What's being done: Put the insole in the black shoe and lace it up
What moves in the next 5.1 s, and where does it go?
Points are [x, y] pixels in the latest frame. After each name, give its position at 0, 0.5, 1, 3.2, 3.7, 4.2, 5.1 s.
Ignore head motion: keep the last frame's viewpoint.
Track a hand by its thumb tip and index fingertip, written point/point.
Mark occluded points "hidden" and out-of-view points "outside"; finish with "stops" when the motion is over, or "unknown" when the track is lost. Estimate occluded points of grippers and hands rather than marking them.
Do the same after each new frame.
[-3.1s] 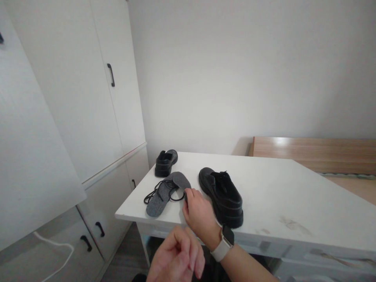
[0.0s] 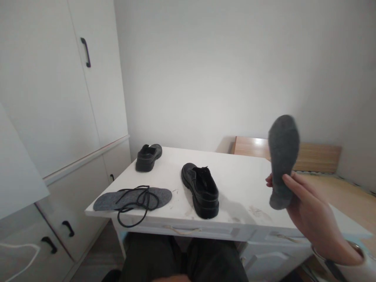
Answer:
gray insole: [283, 161] [298, 177] [261, 179] hidden hidden hidden hidden
right hand: [282, 174]/[274, 177] [280, 184]/[271, 182] [258, 186]/[261, 185] [195, 187]/[194, 182] unknown

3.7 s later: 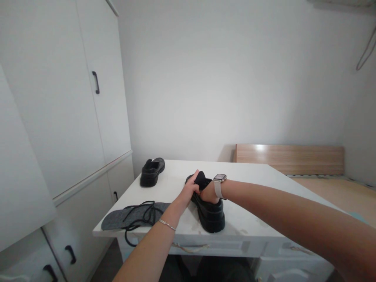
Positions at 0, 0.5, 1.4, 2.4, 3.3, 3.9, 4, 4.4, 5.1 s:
black shoelace: [141, 217] [141, 217] [146, 218] [218, 225] [206, 181] [203, 174] [203, 172] [201, 174] [208, 174]
left hand: [199, 193]/[199, 171] [198, 190]/[197, 172] [150, 196]/[152, 198] [156, 151]/[155, 151] [181, 172]/[179, 176] [192, 175]/[193, 176] [192, 174]/[193, 178] [191, 180]/[193, 183] [193, 181]/[195, 180]

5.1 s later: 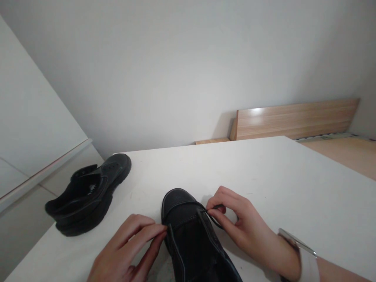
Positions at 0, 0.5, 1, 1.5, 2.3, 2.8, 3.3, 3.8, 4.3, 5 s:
black leather shoe: [195, 244] [195, 244] [198, 255] [202, 265] outside outside outside hidden hidden hidden
black shoelace: [203, 210] [198, 213] [188, 230] [188, 230] [191, 262] outside hidden outside outside hidden
left hand: [164, 240]/[170, 230] [164, 238]/[169, 231] [167, 233]/[181, 229] [166, 235]/[179, 234] [163, 277]/[177, 278] [190, 270]/[191, 264] unknown
right hand: [211, 209]/[208, 216] [211, 210]/[202, 218] [198, 257]/[192, 227] [221, 249]/[204, 241] [226, 260]/[209, 260] [201, 280]/outside unknown

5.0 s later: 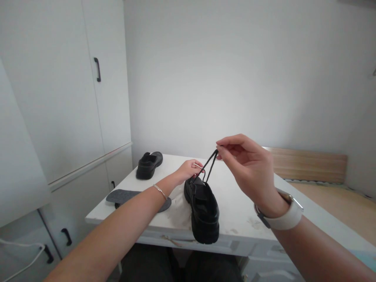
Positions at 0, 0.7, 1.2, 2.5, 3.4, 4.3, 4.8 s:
black shoelace: [207, 167] [214, 162] [213, 159] [205, 138] [207, 154] [205, 181] [200, 183]
left hand: [204, 172]/[204, 168] [202, 176]/[201, 176] [203, 180]/[200, 182] [211, 190]/[207, 185] [219, 122]/[215, 121] [139, 151]/[141, 154] [183, 178]/[183, 180]
right hand: [220, 149]/[217, 145] [240, 139]/[240, 133] [239, 132]/[238, 125] [212, 81]/[213, 79] [214, 93]/[217, 92] [270, 168]/[275, 171] [214, 181]/[214, 179]

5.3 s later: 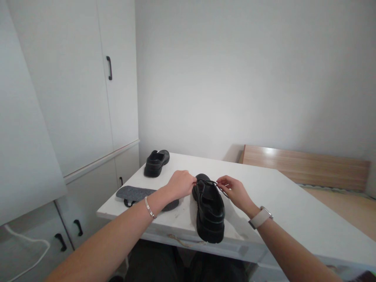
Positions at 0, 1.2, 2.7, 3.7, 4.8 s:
black shoelace: [207, 183] [209, 184] [210, 183] [220, 164] [213, 183]
left hand: [194, 183]/[192, 187] [199, 180]/[203, 181] [204, 181]/[206, 183] [233, 134]/[227, 135] [178, 152]/[177, 153]
right hand: [218, 184]/[217, 184] [221, 185]/[215, 185] [215, 182]/[211, 184] [233, 135]/[235, 134] [264, 163]/[260, 165]

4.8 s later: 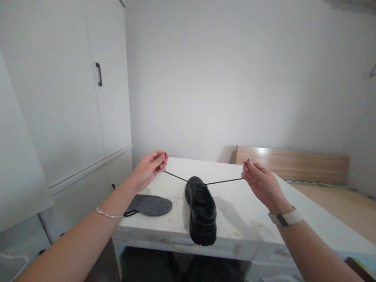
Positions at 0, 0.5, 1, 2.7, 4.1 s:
black shoelace: [203, 184] [201, 185] [201, 187] [203, 185] [202, 175]
left hand: [168, 156]/[168, 157] [152, 168]/[152, 168] [189, 185]/[191, 188] [197, 187]/[200, 190] [200, 153]/[199, 152]
right hand: [248, 162]/[246, 165] [253, 174]/[251, 175] [212, 187]/[211, 190] [207, 188]/[203, 192] [215, 155]/[215, 157]

